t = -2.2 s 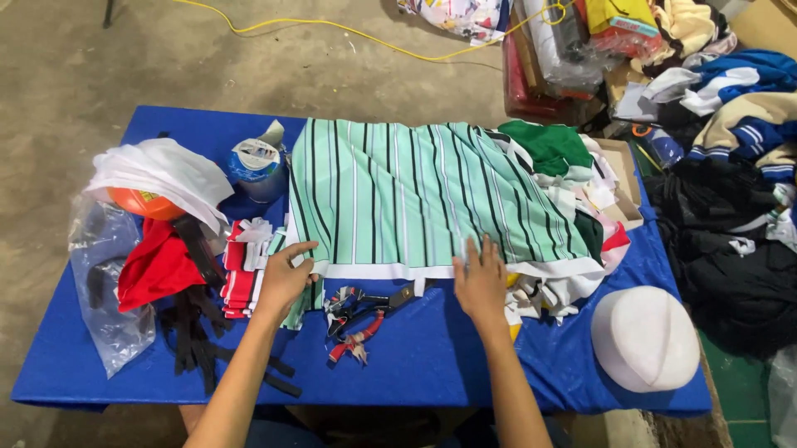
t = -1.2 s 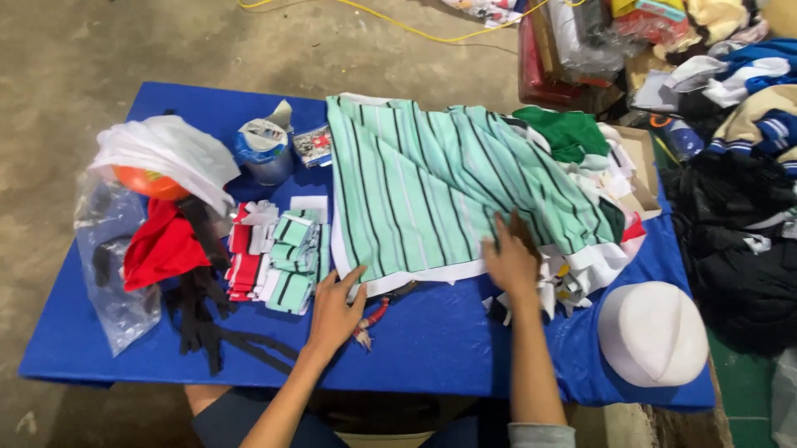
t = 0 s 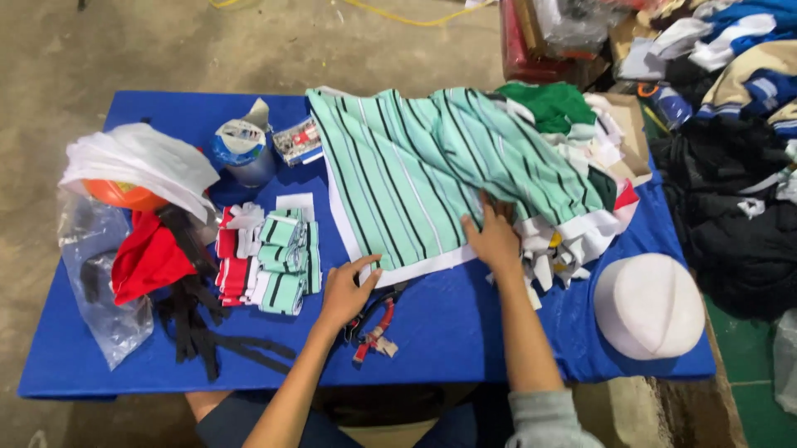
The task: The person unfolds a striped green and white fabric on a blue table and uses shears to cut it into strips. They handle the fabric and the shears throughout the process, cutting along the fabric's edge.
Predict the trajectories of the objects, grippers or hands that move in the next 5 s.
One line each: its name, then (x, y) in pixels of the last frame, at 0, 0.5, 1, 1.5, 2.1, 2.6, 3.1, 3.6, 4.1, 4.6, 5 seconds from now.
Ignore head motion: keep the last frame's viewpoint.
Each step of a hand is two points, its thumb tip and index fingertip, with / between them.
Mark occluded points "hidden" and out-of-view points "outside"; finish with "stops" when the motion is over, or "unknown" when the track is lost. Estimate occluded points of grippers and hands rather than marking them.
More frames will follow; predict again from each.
small patterned box with red label: (300, 141) (300, 141) (300, 141) (300, 141) (300, 141) (300, 141) (313, 134) (320, 159) (288, 185) (295, 177) (295, 177)
left hand: (380, 271)/(383, 256) (382, 284)/(387, 262) (367, 235)/(373, 225) (339, 163)/(328, 165) (357, 158)/(353, 132) (323, 148)/(314, 129) (343, 162)/(320, 139) (342, 174)/(315, 144) (321, 175)/(309, 143) (383, 175)/(359, 160) (394, 194)/(376, 168)
right hand: (459, 209)/(482, 193) (445, 202)/(464, 172) (466, 205)/(465, 176) (387, 246)/(384, 220) (393, 240)/(386, 221) (393, 240)/(387, 222) (394, 241)/(388, 223) (392, 242)/(384, 225) (394, 243)/(386, 227) (387, 253)/(387, 236) (420, 234)/(433, 209)

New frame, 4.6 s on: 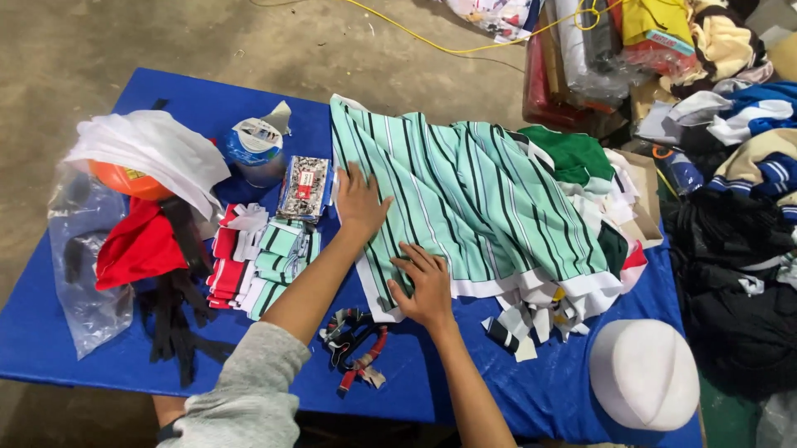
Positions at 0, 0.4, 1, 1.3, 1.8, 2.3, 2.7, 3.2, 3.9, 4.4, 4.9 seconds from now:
green and white striped fabric: (463, 205) (462, 207) (464, 209) (461, 209) (462, 208) (462, 208) (461, 205) (459, 199) (473, 187) stops
black shears with cloth-wrapped handles: (365, 331) (365, 331) (365, 331) (365, 331) (378, 326) (410, 312) (425, 314) (432, 310) (440, 293) (435, 289) (449, 281)
left hand: (394, 197)/(371, 178) (403, 219)/(388, 189) (410, 259)/(405, 226) (394, 265)/(394, 239) (363, 324)/(349, 303) (411, 313)/(402, 315) (393, 310)/(396, 287) (441, 237)/(437, 209) (475, 175)/(469, 151) (465, 180)/(466, 178) (421, 222)/(404, 194)
right hand: (387, 279)/(389, 261) (424, 265)/(440, 241) (440, 276)/(459, 244) (385, 340)/(391, 349) (365, 352)/(372, 347) (414, 328)/(395, 331) (422, 299)/(414, 310) (451, 297)/(424, 312) (455, 303)/(427, 320) (447, 305)/(417, 326) (462, 296)/(438, 331)

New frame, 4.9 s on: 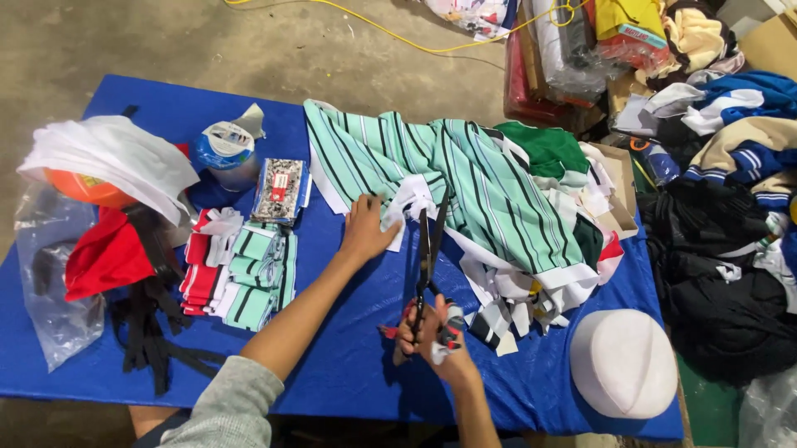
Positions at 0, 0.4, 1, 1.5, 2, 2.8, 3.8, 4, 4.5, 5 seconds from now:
black shears with cloth-wrapped handles: (426, 280) (445, 304) (406, 289) (417, 302) (415, 313) (413, 298) (409, 300) (403, 304) (401, 308) (396, 311)
left hand: (400, 222)/(383, 194) (364, 175)/(378, 168) (360, 230)/(384, 222) (380, 250)/(384, 231) (483, 244)/(453, 216) (382, 193)/(360, 161) (377, 256)/(373, 230) (374, 258)/(373, 249) (376, 268)/(374, 251) (358, 259)/(368, 244)
right hand: (439, 294)/(415, 330) (467, 340)/(458, 337) (430, 299)/(416, 336) (431, 320)/(428, 350) (412, 324)/(421, 349) (424, 318)/(424, 349) (414, 324)/(421, 356) (401, 327)/(411, 363) (398, 330)/(413, 361) (394, 337)/(408, 373)

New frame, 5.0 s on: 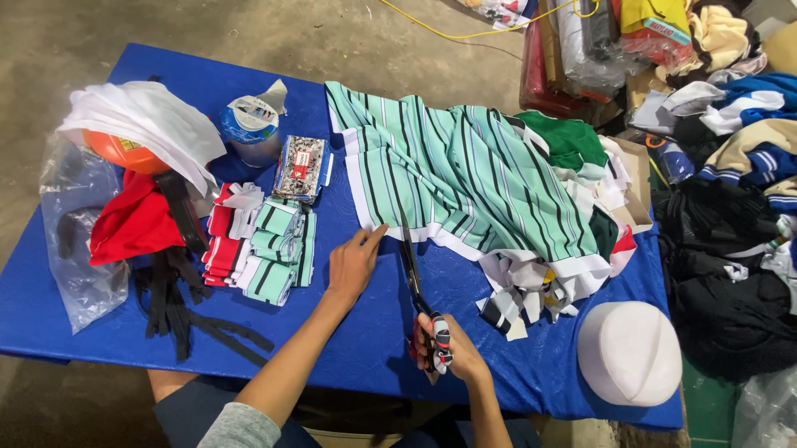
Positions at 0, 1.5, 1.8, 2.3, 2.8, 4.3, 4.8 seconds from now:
left hand: (375, 240)/(385, 226) (386, 244)/(388, 243) stops

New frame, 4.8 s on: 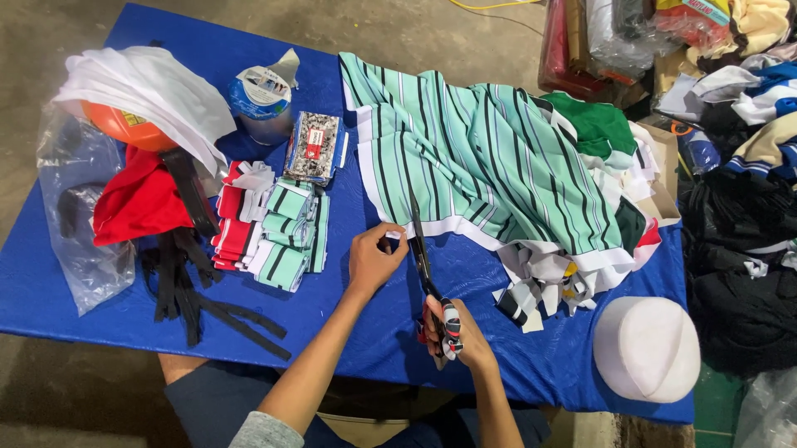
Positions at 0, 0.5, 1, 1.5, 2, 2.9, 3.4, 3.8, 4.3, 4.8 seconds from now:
left hand: (403, 236)/(406, 235) (403, 235)/(406, 235) (402, 235)/(406, 235) (402, 236)/(405, 235) (395, 236)/(389, 218) (401, 215)/(384, 190) (405, 233)/(402, 223) stops
right hand: (424, 298)/(436, 334) (422, 299)/(437, 337) (421, 299)/(434, 334) (418, 300)/(434, 336) (441, 296)/(440, 332) (439, 297)/(445, 333) (442, 305)/(445, 347) (434, 303)/(438, 341) (423, 300)/(426, 334) (421, 305)/(425, 334)

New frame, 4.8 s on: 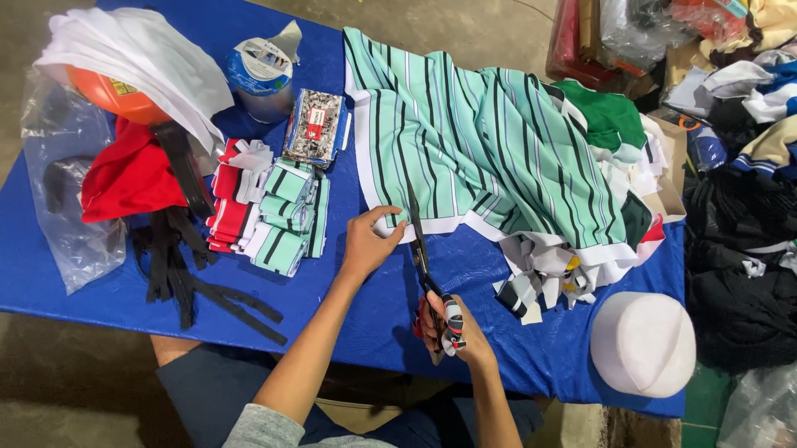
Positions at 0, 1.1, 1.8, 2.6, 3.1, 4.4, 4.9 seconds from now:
black shears with cloth-wrapped handles: (425, 273) (424, 267) (424, 266) (424, 263) (422, 263) (422, 258) (423, 255)

